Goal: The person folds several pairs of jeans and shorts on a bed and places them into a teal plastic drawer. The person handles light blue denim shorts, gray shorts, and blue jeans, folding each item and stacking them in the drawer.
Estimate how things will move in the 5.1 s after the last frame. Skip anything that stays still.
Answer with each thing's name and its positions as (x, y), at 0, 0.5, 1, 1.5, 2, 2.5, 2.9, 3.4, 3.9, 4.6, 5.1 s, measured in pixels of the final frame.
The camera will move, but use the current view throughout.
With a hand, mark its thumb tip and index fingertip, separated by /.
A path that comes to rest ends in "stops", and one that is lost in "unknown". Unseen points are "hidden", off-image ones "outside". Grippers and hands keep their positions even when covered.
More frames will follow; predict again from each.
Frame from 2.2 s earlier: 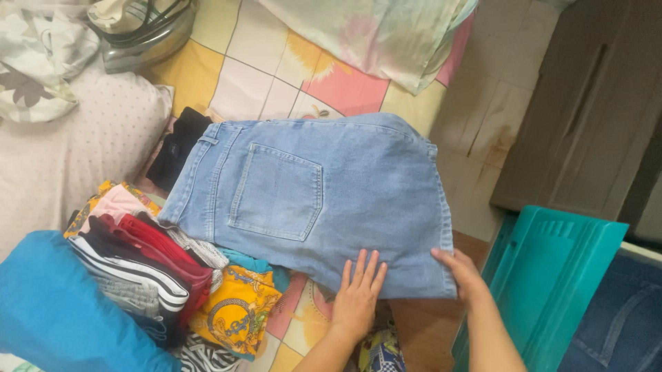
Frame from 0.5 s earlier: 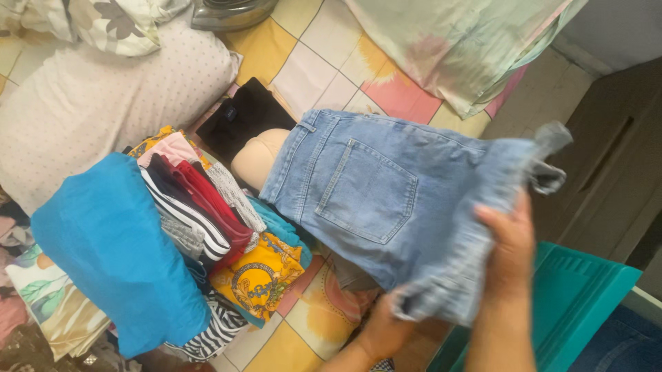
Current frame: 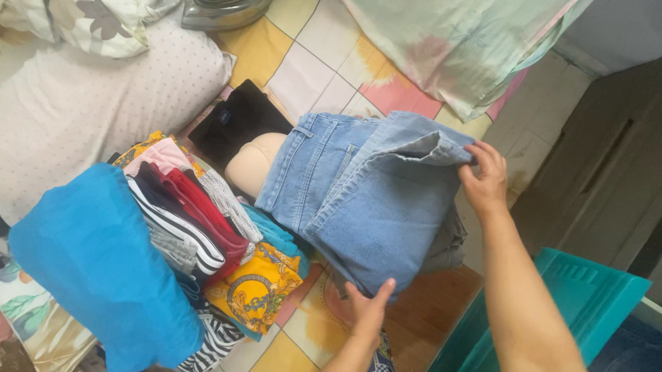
light blue denim shorts: (367, 202) (380, 208) (366, 207) (368, 207) (401, 229) (401, 234) (381, 224) (384, 216) (389, 228) (391, 221) outside
left hand: (389, 282)/(359, 276) (375, 290)/(342, 273) (323, 255)/(313, 243) (379, 288)/(373, 278) (359, 285)/(347, 262) (407, 338)/(425, 304) (307, 226)/(293, 211) (309, 220)/(315, 218) (319, 233)/(316, 228) (317, 223)/(305, 205) outside/(400, 327)
right hand: (464, 168)/(470, 149) (460, 136)/(462, 129) (420, 128)/(427, 119) (449, 148)/(460, 141) (487, 229)/(496, 227) (488, 225)/(478, 206) (452, 167)/(456, 146) (444, 175)/(443, 165) (467, 212)/(465, 208) (438, 170)/(436, 162) outside/(579, 364)

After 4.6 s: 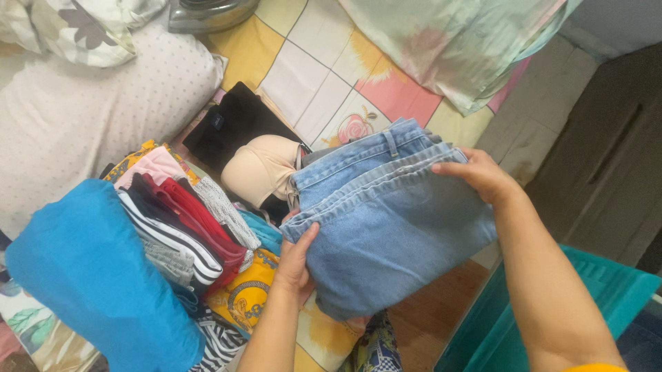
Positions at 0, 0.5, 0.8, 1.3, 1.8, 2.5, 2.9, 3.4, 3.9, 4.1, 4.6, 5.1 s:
light blue denim shorts: (391, 222) outside outside outside outside outside outside outside outside outside outside outside
left hand: (315, 227)/(303, 208) outside/(396, 339) outside outside outside outside outside outside outside outside outside outside
right hand: (438, 168)/(436, 159) outside outside outside outside outside outside outside outside outside outside outside

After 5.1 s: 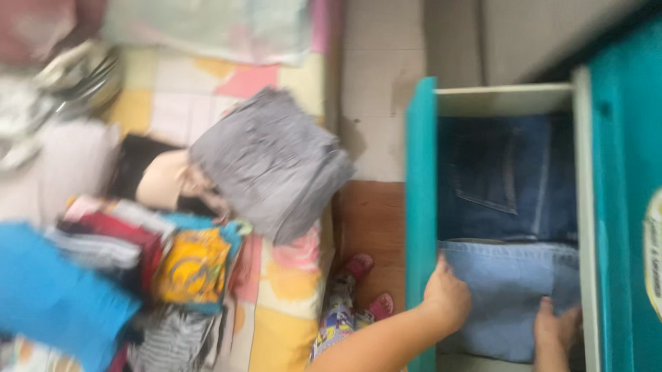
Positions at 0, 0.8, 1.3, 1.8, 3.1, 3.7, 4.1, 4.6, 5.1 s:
light blue denim shorts: (505, 298) (453, 243) stops
gray cargo shorts: (271, 165) (268, 171) (247, 161) (138, 128) (236, 165) (238, 163) (236, 155) (199, 148) (187, 175)
left hand: (458, 304)/(455, 289) (283, 236)/(273, 238) (280, 243)/(272, 236) (93, 161)/(128, 139) (243, 247)/(238, 253) (231, 227)/(226, 231) (238, 222)/(237, 221) (200, 209)/(198, 186) (188, 278)/(195, 254)
right hand: (539, 295)/(588, 293) (321, 161)/(338, 161) (276, 154)/(282, 141) (102, 79)/(88, 45) (319, 205)/(327, 203) (305, 191)/(327, 189) (272, 228)/(258, 197) (272, 183)/(242, 168) (292, 225)/(268, 210)

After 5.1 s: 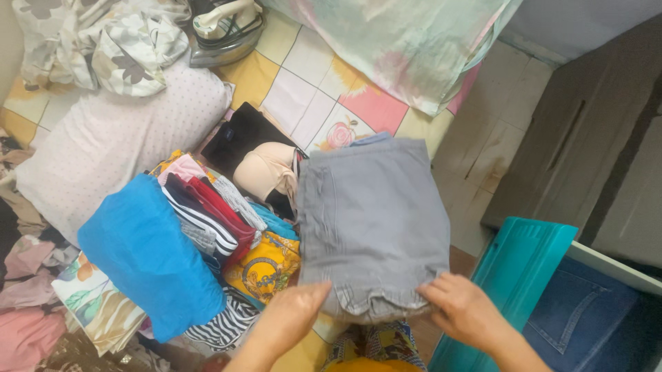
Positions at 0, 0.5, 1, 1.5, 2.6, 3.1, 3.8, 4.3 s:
gray cargo shorts: (374, 227) (366, 220) (364, 217) (359, 220) (357, 225) (356, 216) (346, 225) (418, 337)
left hand: (313, 302)/(327, 283) (311, 200)/(305, 188) (307, 182)/(308, 179) (306, 223)/(298, 226) (331, 203)/(299, 185) (319, 205)/(293, 209) (315, 238)/(309, 223) outside/(434, 347)
right hand: (436, 310)/(420, 286) (418, 197)/(420, 177) (418, 206)/(420, 202) (431, 214)/(433, 223) (394, 207)/(424, 185) (411, 207)/(441, 208) (417, 249)/(416, 238) outside

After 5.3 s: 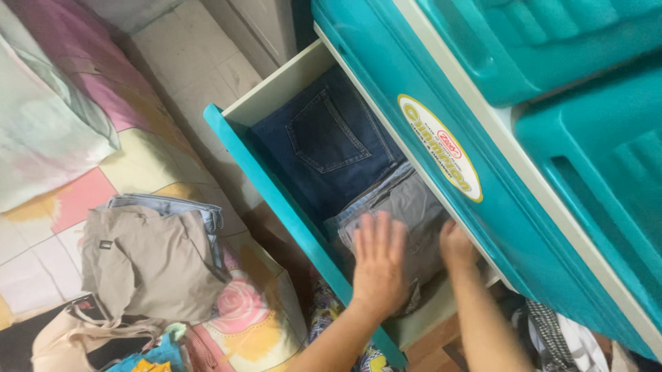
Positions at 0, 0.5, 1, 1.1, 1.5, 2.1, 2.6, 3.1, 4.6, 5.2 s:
gray cargo shorts: (405, 236) (400, 243) (409, 237) (408, 236) (398, 204) stops
beige elastic-waist shorts: (150, 263) (150, 263) (150, 263) (150, 263) (150, 263) (181, 250) (181, 257) (182, 308) (250, 339) outside
left hand: (396, 270)/(391, 220) (400, 284)/(400, 216) (391, 292)/(384, 241) (383, 294)/(373, 251) (177, 305)/(172, 300) (85, 258)/(80, 250) (92, 252)/(90, 247) (127, 363)/(125, 359) outside unknown
right hand: (450, 218)/(464, 208) (435, 208)/(458, 198) (404, 182)/(429, 167) (373, 196)/(393, 172) (221, 299)/(210, 277) (200, 255)/(193, 233) (181, 249)/(180, 224) (201, 339)/(197, 335) outside outside

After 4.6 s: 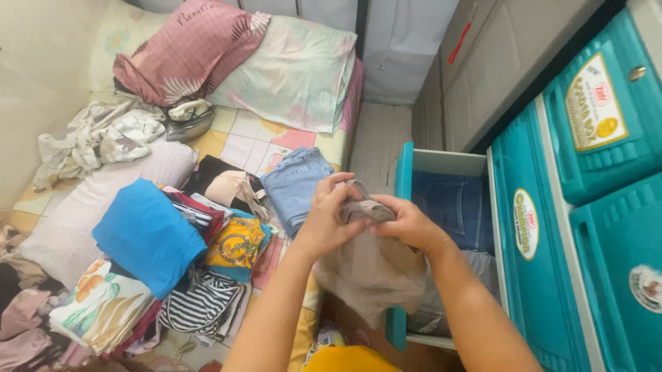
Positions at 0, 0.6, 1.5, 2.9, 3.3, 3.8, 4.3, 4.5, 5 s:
beige elastic-waist shorts: (370, 258) (348, 224) (332, 181) (304, 158) (309, 175) (282, 166) (301, 218) (302, 214) (291, 215)
left hand: (366, 223)/(355, 194) (357, 215)/(356, 179) (254, 143)/(254, 136) (215, 153)/(220, 124) (224, 156)/(229, 138) (219, 220)/(220, 200) (258, 239)/(255, 237) (260, 211)/(253, 210) (263, 208)/(251, 212)
right hand: (375, 228)/(365, 198) (369, 203)/(367, 189) (385, 146)/(388, 127) (376, 148)/(366, 125) (355, 126)/(351, 117) (343, 183)/(336, 174) (345, 212)/(344, 208) (331, 193)/(335, 187) (320, 204)/(335, 198)

